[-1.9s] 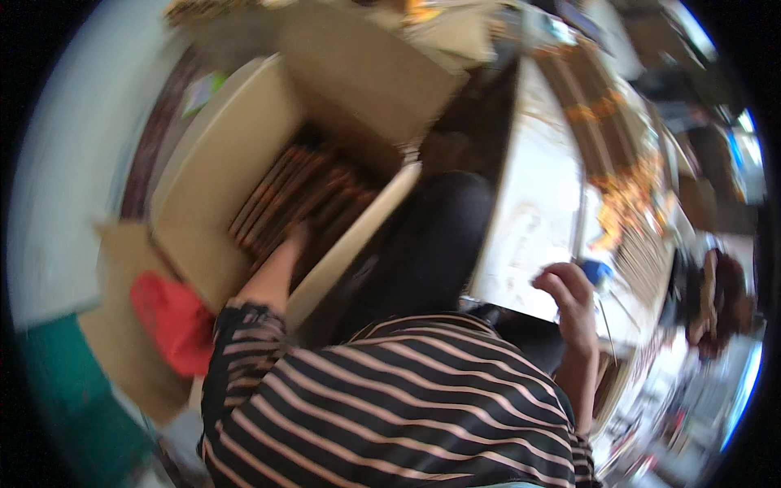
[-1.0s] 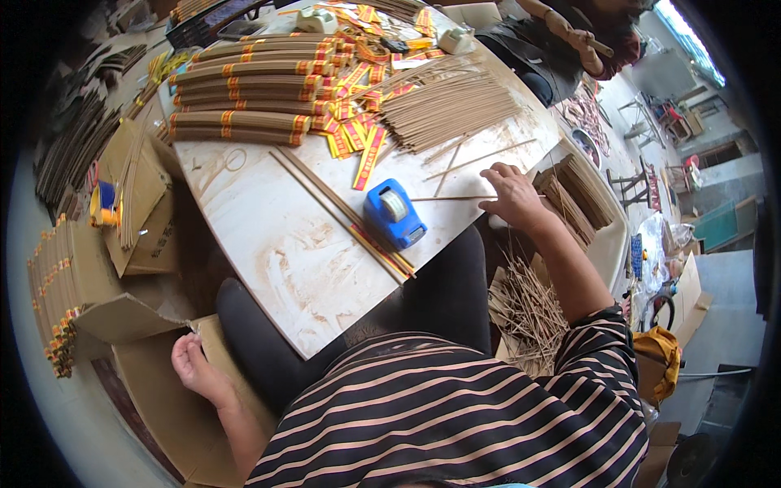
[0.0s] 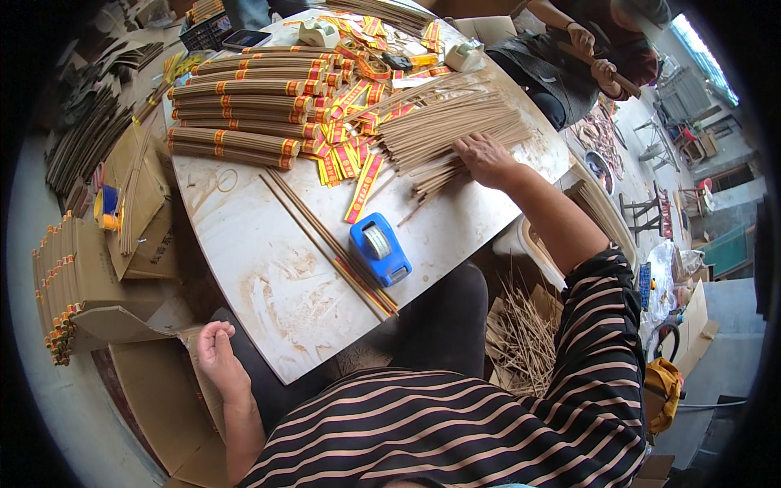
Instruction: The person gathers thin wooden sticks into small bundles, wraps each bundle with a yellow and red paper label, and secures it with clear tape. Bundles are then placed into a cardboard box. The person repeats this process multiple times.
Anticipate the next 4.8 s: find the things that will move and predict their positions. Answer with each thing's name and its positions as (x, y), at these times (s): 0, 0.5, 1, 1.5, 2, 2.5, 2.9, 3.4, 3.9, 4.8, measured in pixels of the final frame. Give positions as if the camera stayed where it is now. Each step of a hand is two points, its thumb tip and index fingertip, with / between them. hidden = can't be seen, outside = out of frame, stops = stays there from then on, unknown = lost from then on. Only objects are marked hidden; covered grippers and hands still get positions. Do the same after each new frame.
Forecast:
bundle of thin wooden sticks: (464, 165) (476, 159) (486, 151) (568, 85) (562, 138) (578, 163) (611, 167) (630, 162) (195, 304) (167, 330)
left hand: (220, 330)/(220, 323) (223, 335)/(225, 329) (226, 335)/(228, 331) (224, 334)/(226, 328) (222, 333)/(224, 328) (219, 335)/(222, 330) (223, 334)/(225, 327) (224, 337)/(226, 330) (204, 352)/(206, 347) (199, 357)/(142, 287)
right hand: (467, 157)/(461, 152) (472, 159)/(468, 154) (482, 156)/(477, 144) (548, 72)/(553, 75) (558, 111)/(556, 113) (571, 130)/(564, 144) (617, 130)/(604, 134) (678, 85)/(659, 97) (174, 248)/(205, 258) (213, 331)/(208, 311)

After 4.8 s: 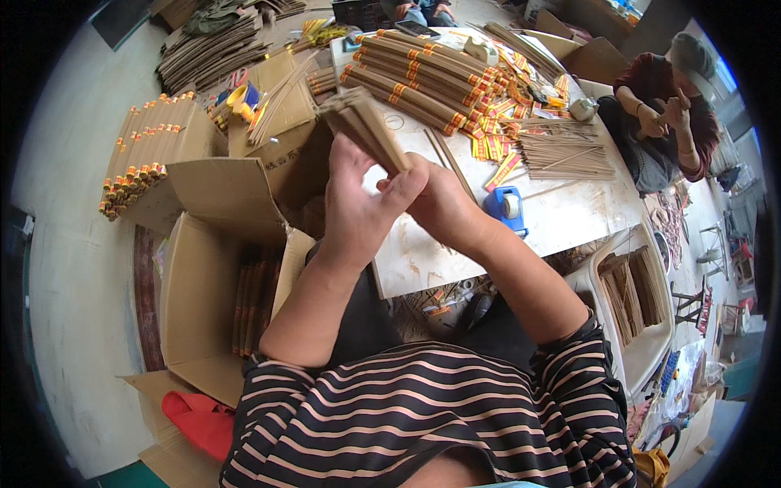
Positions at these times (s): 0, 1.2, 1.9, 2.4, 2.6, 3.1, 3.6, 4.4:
bundle of thin wooden sticks: (388, 152) (404, 254) (423, 256) (430, 232) (427, 228) (424, 217) (424, 219) (421, 208)
left hand: (425, 173)/(375, 119) (406, 214)/(409, 210) (403, 219)/(428, 180) (416, 220)/(443, 162) (418, 221)/(442, 162) (423, 182)/(423, 195) (409, 165)/(408, 179) (411, 162)/(408, 172)
right hand: (388, 195)/(391, 179) (434, 337)/(437, 333) (476, 296)/(441, 311) (463, 314)/(446, 298) (462, 304)/(449, 293) (441, 296)/(445, 295) (575, 190)/(577, 185) (570, 168)/(565, 164)

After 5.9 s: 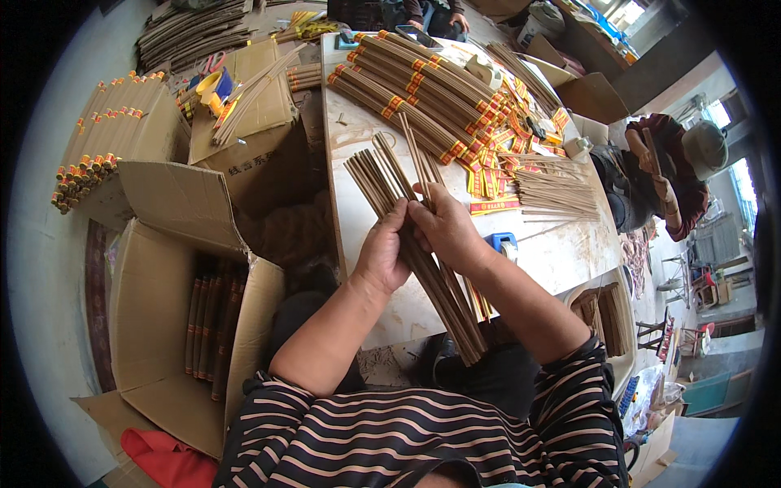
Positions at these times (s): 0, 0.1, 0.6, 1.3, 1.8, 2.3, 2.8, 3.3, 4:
bundle of thin wooden sticks: (417, 254) (414, 255) (410, 248) (480, 213) (480, 219) (391, 233) (390, 241) (389, 251) (390, 248)
left hand: (397, 200)/(417, 204) (399, 197)/(419, 198) (398, 198)/(419, 195) (501, 236)/(491, 208) (499, 238)/(487, 208) (389, 154)/(386, 173) (394, 164)/(388, 178) (380, 155)/(380, 172) (395, 168)/(385, 180)
right hand: (410, 204)/(410, 198) (412, 201)/(412, 192) (407, 208)/(415, 181) (421, 247)/(428, 219) (405, 247)/(413, 226) (390, 305)/(399, 301) (390, 300)/(400, 297) (396, 309)/(398, 307) (383, 312)/(394, 306)

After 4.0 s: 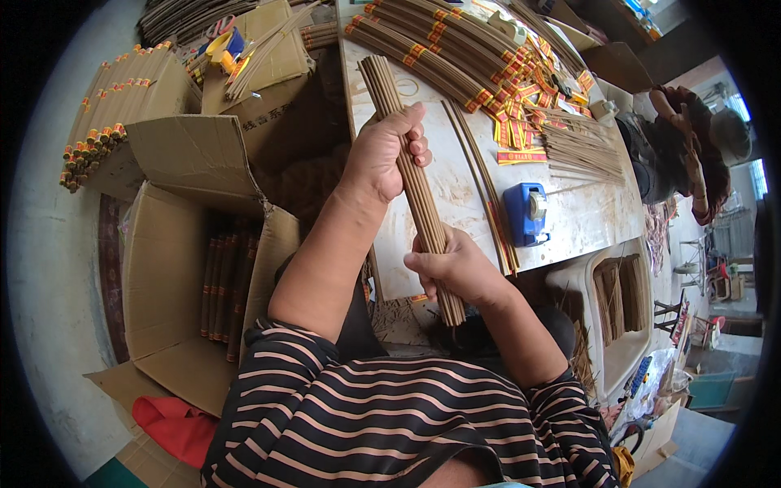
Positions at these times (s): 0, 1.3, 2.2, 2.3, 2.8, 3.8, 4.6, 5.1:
bundle of thin wooden sticks: (415, 189) (414, 182) (416, 186) (416, 187) (422, 198) (407, 217) stops
single thin wooden stick: hidden hidden hidden hidden hidden (474, 170) (411, 176) hidden
left hand: (419, 107)/(409, 119) (421, 104)/(411, 118) (421, 103)/(411, 121) (421, 102)/(410, 120) (424, 110)/(406, 132) (393, 135)/(393, 162) (372, 129)/(388, 148) (381, 127)/(386, 154)
right hand: (406, 258)/(418, 252) (409, 255)/(426, 253) (413, 260)/(424, 257) (412, 261)/(423, 257) (412, 264)/(424, 262) (492, 239)/(501, 243) (459, 285)/(457, 257) (448, 295)/(444, 268)

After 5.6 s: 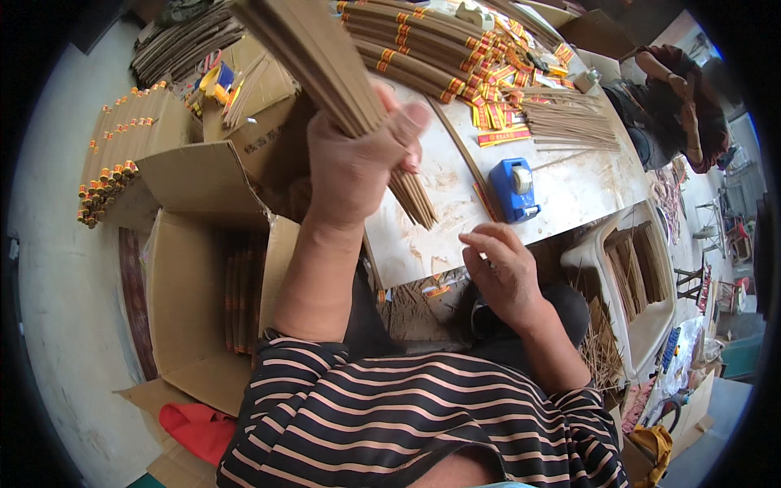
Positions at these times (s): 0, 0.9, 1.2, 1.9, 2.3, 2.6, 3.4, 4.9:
bundle of thin wooden sticks: (356, 116) (401, 190) (388, 199) (395, 210) (394, 212) (394, 186) (385, 185) (366, 190)
left hand: (423, 111)/(402, 121) (409, 140)/(400, 153) (381, 128)/(376, 148) (378, 127)/(374, 149) (379, 130)/(371, 150) (406, 144)/(399, 162) (389, 140)/(386, 153) (350, 124)/(346, 149)
right hand: (466, 255)/(466, 237) (418, 266)/(410, 257) (407, 271)/(420, 267) (406, 288)/(415, 285) (404, 283)/(416, 276) (407, 254)/(421, 248) (416, 232)/(434, 219) (394, 263)/(405, 263)

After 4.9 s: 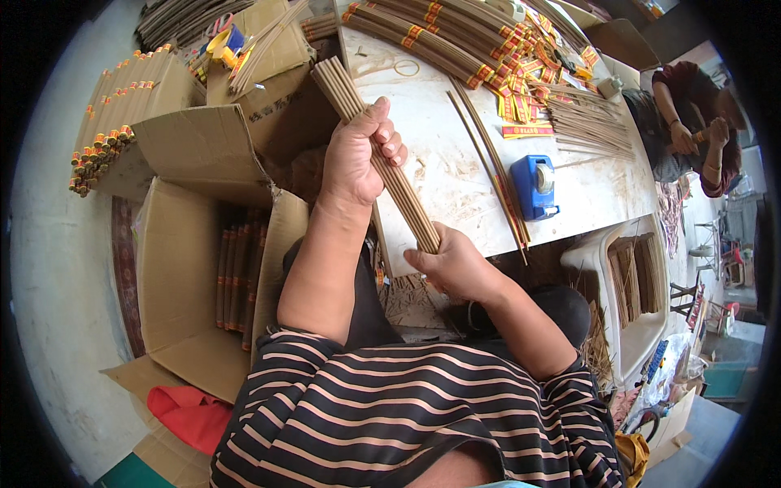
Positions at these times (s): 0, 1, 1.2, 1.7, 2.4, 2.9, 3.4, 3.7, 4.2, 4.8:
bundle of thin wooden sticks: (388, 171) (395, 147) (395, 147) (377, 154) (368, 148) (382, 162) (378, 167) (386, 171) (476, 142) (488, 153)
small bunch of thin wooden sticks: hidden hidden hidden (421, 191) (486, 150) (489, 168) stops
left hand: (380, 98)/(372, 124) (416, 116)/(416, 135) (416, 116)/(419, 133) (368, 95)/(380, 117) (372, 93)/(362, 124) (377, 97)/(374, 125) (366, 95)/(360, 124) (373, 97)/(367, 125) (552, 162)/(523, 168) (531, 178)/(512, 176)
right hand: (409, 251)/(420, 251) (426, 216)/(443, 210) (426, 213)/(441, 210) (453, 248)/(464, 242) (496, 197)/(506, 193) (407, 227)/(429, 230) (406, 246)/(423, 247) (413, 242)/(430, 241) (432, 202)/(437, 177) (442, 193)/(446, 163)

